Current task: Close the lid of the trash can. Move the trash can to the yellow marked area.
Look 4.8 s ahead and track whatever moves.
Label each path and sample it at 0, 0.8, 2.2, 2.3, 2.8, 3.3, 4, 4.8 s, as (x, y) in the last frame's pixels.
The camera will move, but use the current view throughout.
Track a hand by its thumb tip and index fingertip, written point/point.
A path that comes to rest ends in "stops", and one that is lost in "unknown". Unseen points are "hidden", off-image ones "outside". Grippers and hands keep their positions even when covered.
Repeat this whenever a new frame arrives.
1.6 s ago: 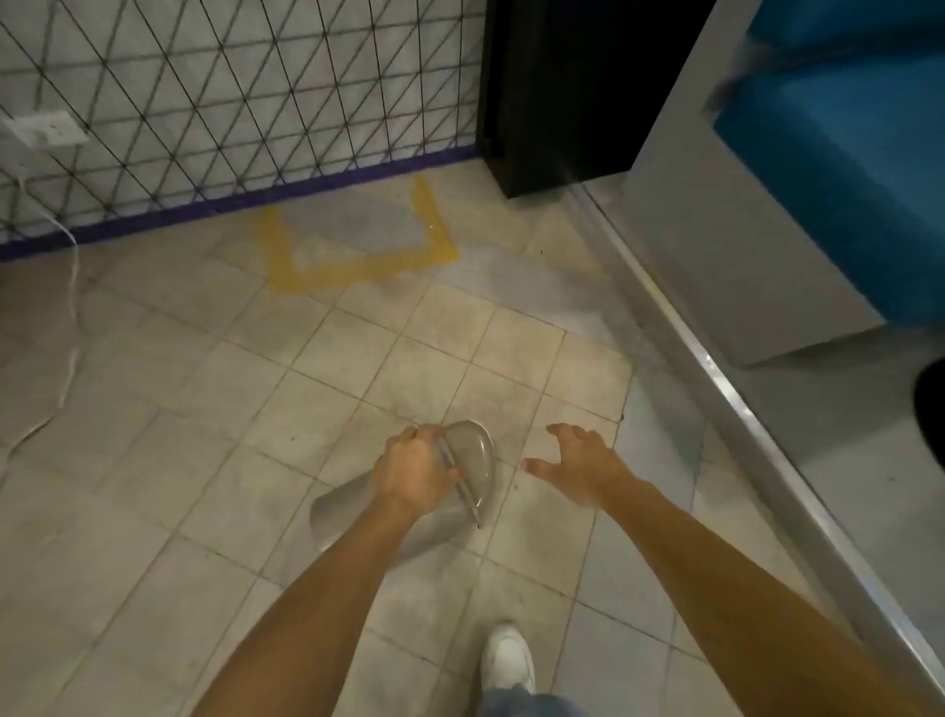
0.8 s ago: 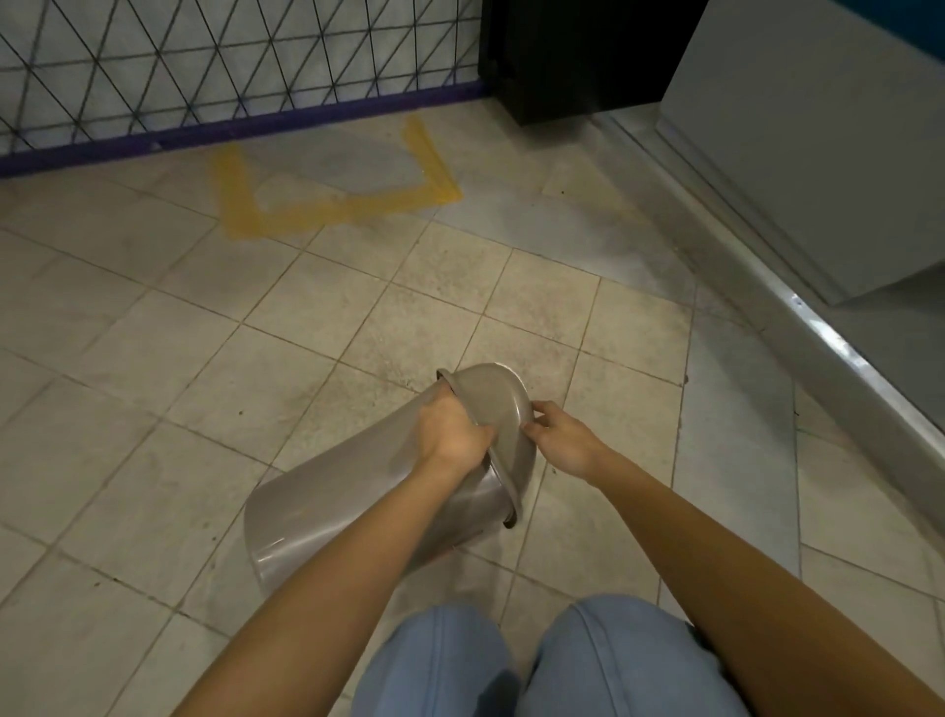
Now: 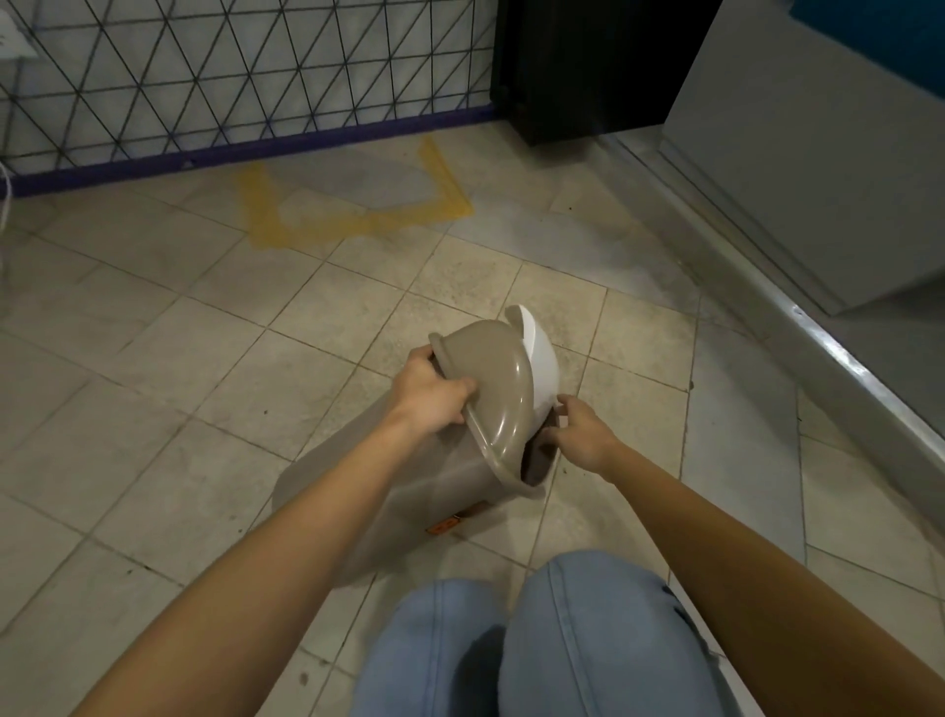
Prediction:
beige trash can with white swing lid: (436, 451) (424, 426) (435, 379) (436, 380) (430, 365) (427, 314) (409, 255) (396, 222)
left hand: (470, 382)/(446, 348) (410, 361)/(385, 328) (341, 382)/(326, 355) (342, 375)/(329, 344) (422, 444)/(332, 333) (421, 381)/(338, 290) (400, 316)/(330, 237) (392, 279)/(324, 215)
right hand: (540, 433)/(548, 401) (521, 445)/(523, 420) (490, 426)/(519, 353) (483, 444)/(530, 340) (476, 434)/(514, 304) (466, 377)/(504, 261) (443, 313)/(475, 208) (436, 274)/(460, 179)

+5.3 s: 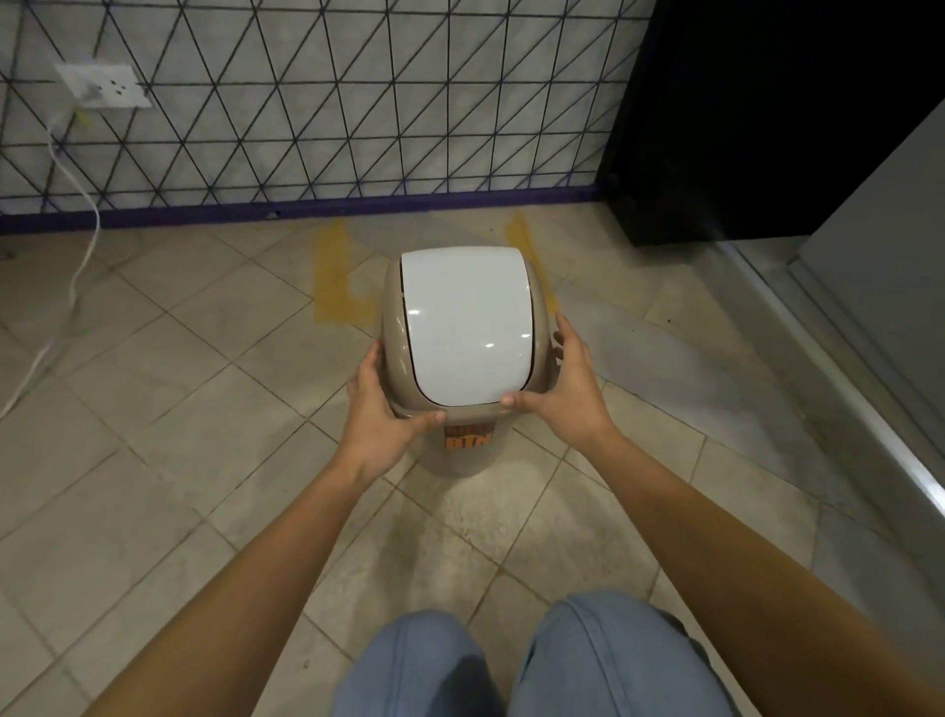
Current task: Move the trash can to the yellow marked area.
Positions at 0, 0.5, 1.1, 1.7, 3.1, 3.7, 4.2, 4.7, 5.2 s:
beige trash can with white swing lid: (467, 355) (453, 317) (434, 264) (431, 231) (427, 164) (422, 145) (424, 132) stops
left hand: (450, 416)/(391, 332) (435, 376)/(376, 311) (418, 314)/(356, 268) (415, 273)/(359, 234) (413, 195)/(371, 165) (410, 168)/(367, 143) (410, 151)/(375, 127) (412, 149)/(367, 130) (404, 153)/(373, 130)
right hand: (496, 402)/(553, 313) (480, 362)/(520, 291) (462, 304)/(499, 242) (454, 264)/(489, 211) (450, 189)/(472, 144) (445, 166)/(472, 122) (452, 149)/(473, 112) (454, 145)/(471, 106) (456, 155)/(469, 113)

